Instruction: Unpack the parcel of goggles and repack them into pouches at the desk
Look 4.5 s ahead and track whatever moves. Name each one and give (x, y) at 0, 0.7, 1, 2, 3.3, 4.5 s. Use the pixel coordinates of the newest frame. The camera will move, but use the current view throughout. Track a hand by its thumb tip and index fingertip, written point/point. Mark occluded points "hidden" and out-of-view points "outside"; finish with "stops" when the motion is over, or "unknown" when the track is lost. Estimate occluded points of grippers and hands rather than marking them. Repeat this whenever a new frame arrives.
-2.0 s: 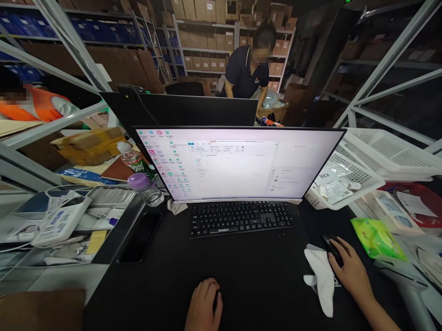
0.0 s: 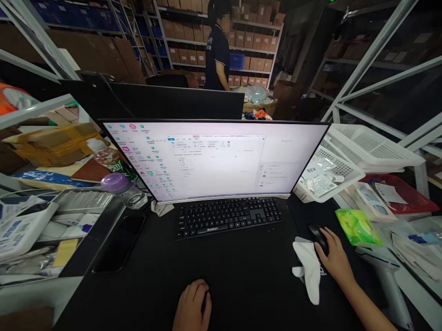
left hand: (208, 293)/(211, 288) (207, 293)/(210, 286) (206, 292)/(211, 285) (203, 293)/(208, 288) (208, 293)/(211, 288) (203, 292)/(203, 277)

